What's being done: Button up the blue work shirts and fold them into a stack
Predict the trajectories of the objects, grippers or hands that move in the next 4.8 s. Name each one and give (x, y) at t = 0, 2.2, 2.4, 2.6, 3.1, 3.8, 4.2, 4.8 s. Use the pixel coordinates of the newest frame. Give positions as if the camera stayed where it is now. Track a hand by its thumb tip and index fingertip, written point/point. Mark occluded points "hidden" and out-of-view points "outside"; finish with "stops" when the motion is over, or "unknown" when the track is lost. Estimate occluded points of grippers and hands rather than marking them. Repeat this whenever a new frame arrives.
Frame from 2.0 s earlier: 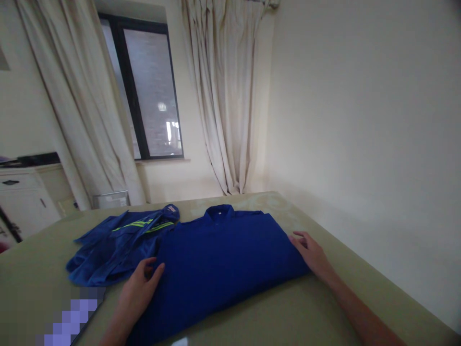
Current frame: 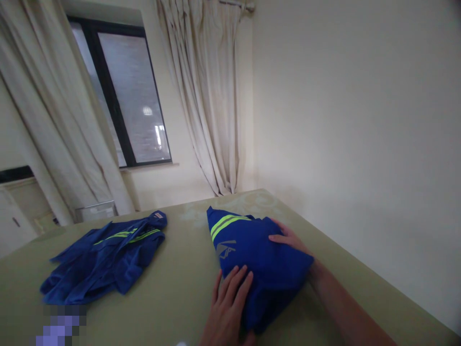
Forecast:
folded blue work shirt: (258, 261) (268, 210) stops
blue short-sleeved work shirt: (109, 258) (223, 284) (235, 301) (237, 312) (194, 264) (198, 266) (207, 278) (206, 324)
left hand: (242, 324)/(252, 275) (199, 297)/(197, 300) (204, 313)/(200, 321) (214, 304)/(223, 278) (163, 205)/(150, 177) (172, 277)/(178, 276) (181, 306)/(181, 272) unknown

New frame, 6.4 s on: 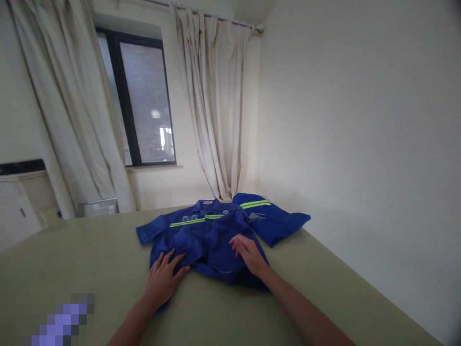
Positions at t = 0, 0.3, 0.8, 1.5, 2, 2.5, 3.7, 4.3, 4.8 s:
blue short-sleeved work shirt: (207, 242) (208, 246) (207, 260) (209, 262) (210, 265) (208, 266) (205, 252) stops
left hand: (187, 267)/(184, 255) (182, 277)/(183, 275) (199, 298)/(210, 280) (209, 290)/(216, 286) (216, 293)/(226, 287) (218, 294)/(224, 290) (209, 265)/(211, 266) (207, 271)/(207, 266) (212, 276)/(205, 268)
right hand: (234, 245)/(229, 247) (232, 302)/(223, 281) unknown

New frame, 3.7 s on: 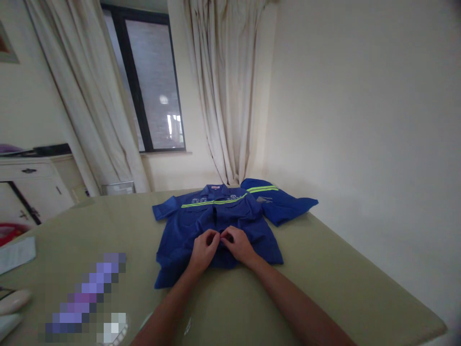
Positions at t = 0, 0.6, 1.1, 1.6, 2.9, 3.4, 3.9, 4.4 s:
blue short-sleeved work shirt: (216, 227) (214, 229) (215, 228) (215, 232) (214, 237) stops
left hand: (220, 237)/(221, 238) (218, 241)/(218, 238) (222, 246)/(216, 239) (223, 248)/(225, 248) (207, 254)/(215, 252) (213, 254)/(216, 250) (217, 247)/(221, 248) (218, 250)/(223, 249)
right hand: (223, 240)/(221, 240) (221, 242)/(219, 244) (223, 241)/(223, 242) (225, 240)/(226, 246) (228, 240)/(228, 238) (227, 238)/(229, 241) (226, 247)/(228, 241) (224, 250)/(226, 250)

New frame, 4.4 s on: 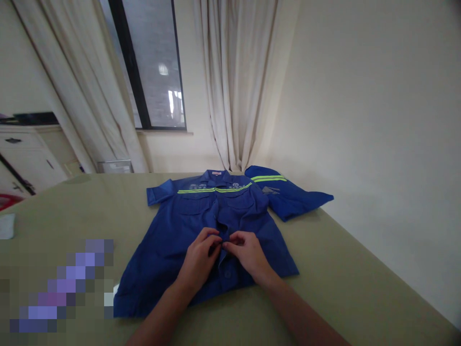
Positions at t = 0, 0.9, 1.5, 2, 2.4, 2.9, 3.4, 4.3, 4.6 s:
blue short-sleeved work shirt: (215, 229) (215, 230) (215, 230) (216, 230) (216, 230) (216, 230) (217, 243) stops
right hand: (224, 245)/(226, 244) (227, 242)/(223, 241) (226, 246)/(222, 244) (226, 243)/(222, 244) (225, 242)/(225, 243) (230, 232)/(226, 233) (221, 247)/(222, 235) (228, 238)/(226, 232) (229, 233)/(230, 236)

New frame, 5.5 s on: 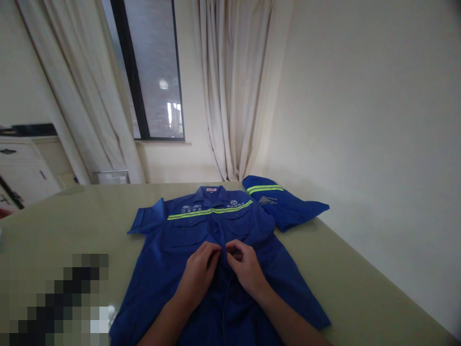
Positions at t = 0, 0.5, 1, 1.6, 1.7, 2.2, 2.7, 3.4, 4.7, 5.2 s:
blue short-sleeved work shirt: (218, 258) (218, 257) (219, 258) (220, 258) (220, 258) (218, 258) (218, 259) (218, 260) (217, 275) (222, 269)
left hand: (218, 252)/(224, 253) (221, 254)/(224, 250) (208, 245)/(212, 233) (214, 235)/(214, 236) (215, 234)/(216, 236) (216, 232)/(220, 234) (218, 230)/(222, 231) (214, 238)/(218, 237) (210, 256)/(217, 240) (214, 229)/(215, 228)
right hand: (225, 252)/(222, 251) (226, 252)/(226, 253) (228, 239)/(223, 236) (227, 229)/(222, 232) (226, 228)/(222, 226) (222, 233)/(218, 223) (224, 237)/(218, 226) (220, 239)/(217, 237) (216, 233)/(224, 233) (226, 225)/(224, 229)

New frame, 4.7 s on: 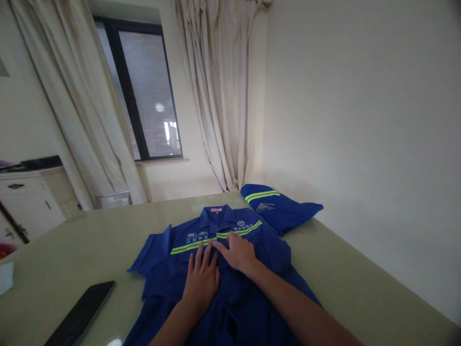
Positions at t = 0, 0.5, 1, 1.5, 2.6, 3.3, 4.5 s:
blue short-sleeved work shirt: (222, 286) (227, 280) (226, 281) (226, 281) (225, 282) (223, 276) (217, 279)
left hand: (214, 268)/(220, 251) (216, 240)/(217, 239) (219, 243)/(221, 244) (218, 243)/(221, 244) (220, 242)/(223, 245) (229, 246)/(224, 231) (229, 246)/(224, 232)
right hand: (218, 244)/(225, 243) (228, 235)/(225, 240) (223, 238)/(221, 231) (223, 237)/(218, 236) (225, 237)/(223, 232) (267, 223)/(267, 224) (244, 220)/(244, 213)

